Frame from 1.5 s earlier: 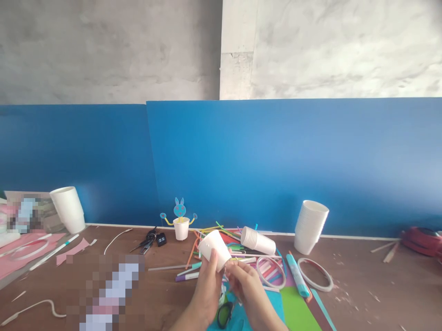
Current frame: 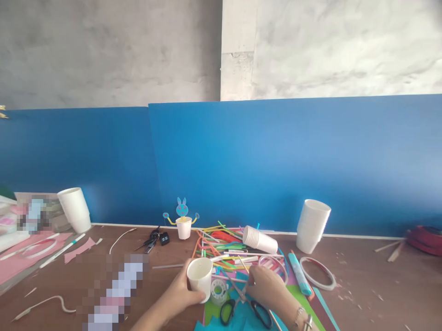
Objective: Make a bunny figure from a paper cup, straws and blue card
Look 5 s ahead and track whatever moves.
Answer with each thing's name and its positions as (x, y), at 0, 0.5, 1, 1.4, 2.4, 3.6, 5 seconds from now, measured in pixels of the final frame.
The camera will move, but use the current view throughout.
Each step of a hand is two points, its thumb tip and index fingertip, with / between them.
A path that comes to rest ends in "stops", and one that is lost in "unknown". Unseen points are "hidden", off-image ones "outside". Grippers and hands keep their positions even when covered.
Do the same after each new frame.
white paper cup: (200, 279) (198, 290) (196, 281) stops
long wooden skewer: (259, 291) (258, 293) (254, 290) (254, 284) (264, 294) stops
red and orange bendy straws: hidden hidden hidden (215, 239) (246, 257) (246, 270) (251, 268)
left hand: (204, 296)/(205, 262) (195, 312)/(204, 270) (190, 269)/(197, 260) (208, 250)/(215, 245) (252, 255)/(254, 267) (247, 262)/(246, 273) (245, 255)/(246, 270)
right hand: (257, 287)/(251, 285) (256, 294)/(247, 288) (254, 297)/(242, 284) (258, 294)/(246, 286) (250, 242)/(247, 253) (243, 247)/(242, 258) (245, 246)/(244, 261)

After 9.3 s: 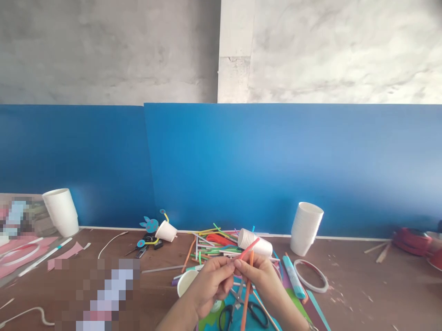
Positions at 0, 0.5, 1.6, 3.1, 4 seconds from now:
red and orange bendy straws: (246, 269) (246, 270) (248, 269) (234, 271) (230, 270)
left hand: (238, 261)/(236, 273) (237, 260)/(237, 275) (241, 267)/(246, 283) (242, 261)/(243, 279) (238, 257)/(238, 281)
right hand: (235, 258)/(237, 272) (234, 260)/(237, 272) (239, 250)/(246, 269) (241, 249)/(238, 258) (237, 253)/(236, 265)

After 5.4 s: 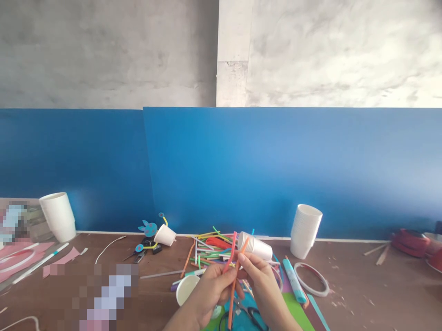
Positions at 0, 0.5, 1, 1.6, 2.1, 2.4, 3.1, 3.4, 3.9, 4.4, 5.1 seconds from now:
red and orange bendy straws: (232, 271) (229, 269) (230, 266) (232, 266) (230, 267) (232, 266) (243, 271) (243, 275) (241, 274) (207, 251) (199, 252)
left hand: (239, 262)/(239, 294) (236, 261)/(231, 288) (238, 262)/(235, 289) (240, 265)/(235, 294) (239, 265)/(232, 293) (239, 265)/(232, 294) (241, 266)/(235, 278) (239, 270)/(234, 279) (243, 270)/(246, 281) (216, 245)/(215, 248) (205, 236)/(206, 239)
right hand: (236, 254)/(229, 262) (233, 259)/(229, 273) (235, 257)/(229, 267) (237, 259)/(233, 267) (233, 263)/(225, 270) (240, 255)/(232, 257) (240, 254)/(240, 268) (235, 265)/(236, 276) (238, 260)/(240, 279) (243, 253)/(238, 259) (236, 239)/(233, 240)

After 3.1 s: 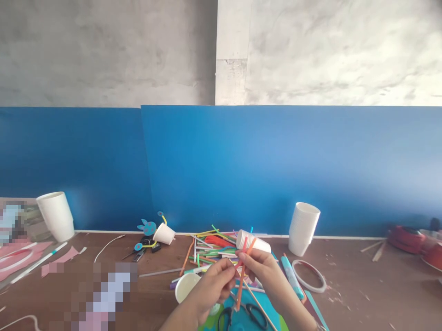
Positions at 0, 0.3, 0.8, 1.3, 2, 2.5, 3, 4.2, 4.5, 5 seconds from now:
red and orange bendy straws: (242, 268) (242, 273) (240, 272) (206, 250) (198, 250) (216, 266) (224, 267) (226, 272) (228, 273) (228, 277)
pale pink straw: hidden hidden hidden hidden (228, 236) (223, 275) (221, 285) (225, 286) stops
left hand: (239, 264)/(234, 276) (237, 268)/(233, 277) (242, 268)/(245, 278) (214, 243)/(214, 247) (204, 234)/(205, 238) (221, 249)/(219, 249) (231, 255)/(235, 251) (237, 261)/(241, 264) (233, 258)/(239, 264) (233, 257)/(239, 265)
right hand: (238, 252)/(239, 266) (234, 264)/(235, 274) (236, 258)/(239, 277) (241, 251)/(236, 257) (234, 238)/(231, 239) (219, 249)/(223, 255) (227, 244)/(225, 254) (226, 245)/(226, 260) (223, 247)/(226, 266) (223, 250)/(220, 243)

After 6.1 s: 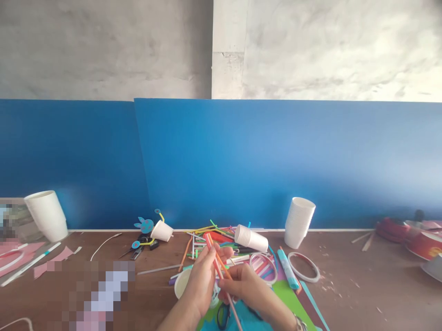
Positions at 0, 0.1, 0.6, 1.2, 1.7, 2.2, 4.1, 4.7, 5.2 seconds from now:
red and orange bendy straws: (218, 263) (218, 263) (217, 262) (215, 262) (215, 265) (216, 270) (219, 259) (220, 260) (190, 250)
pale pink straw: (225, 286) (225, 286) (225, 286) (224, 285) (224, 287) (217, 290) (216, 260) (216, 260) (179, 284)
small clear tape roll: (214, 297) (214, 297) (214, 297) (214, 297) hidden hidden (232, 263) (233, 266) (232, 257)
left hand: (217, 244)/(220, 246) (216, 244)/(220, 245) (216, 243)/(219, 245) (217, 242)/(219, 247) (217, 243)/(220, 255) (222, 247)/(220, 253) (228, 263)/(230, 256) (230, 263)/(232, 257) (210, 247)/(208, 233)
right hand: (216, 281)/(220, 298) (215, 283)/(219, 297) (215, 275)/(220, 284) (218, 270)/(219, 279) (216, 271)/(227, 289) (268, 254)/(273, 265) (234, 262)/(227, 270) (235, 261)/(235, 274) (236, 253)/(234, 265)

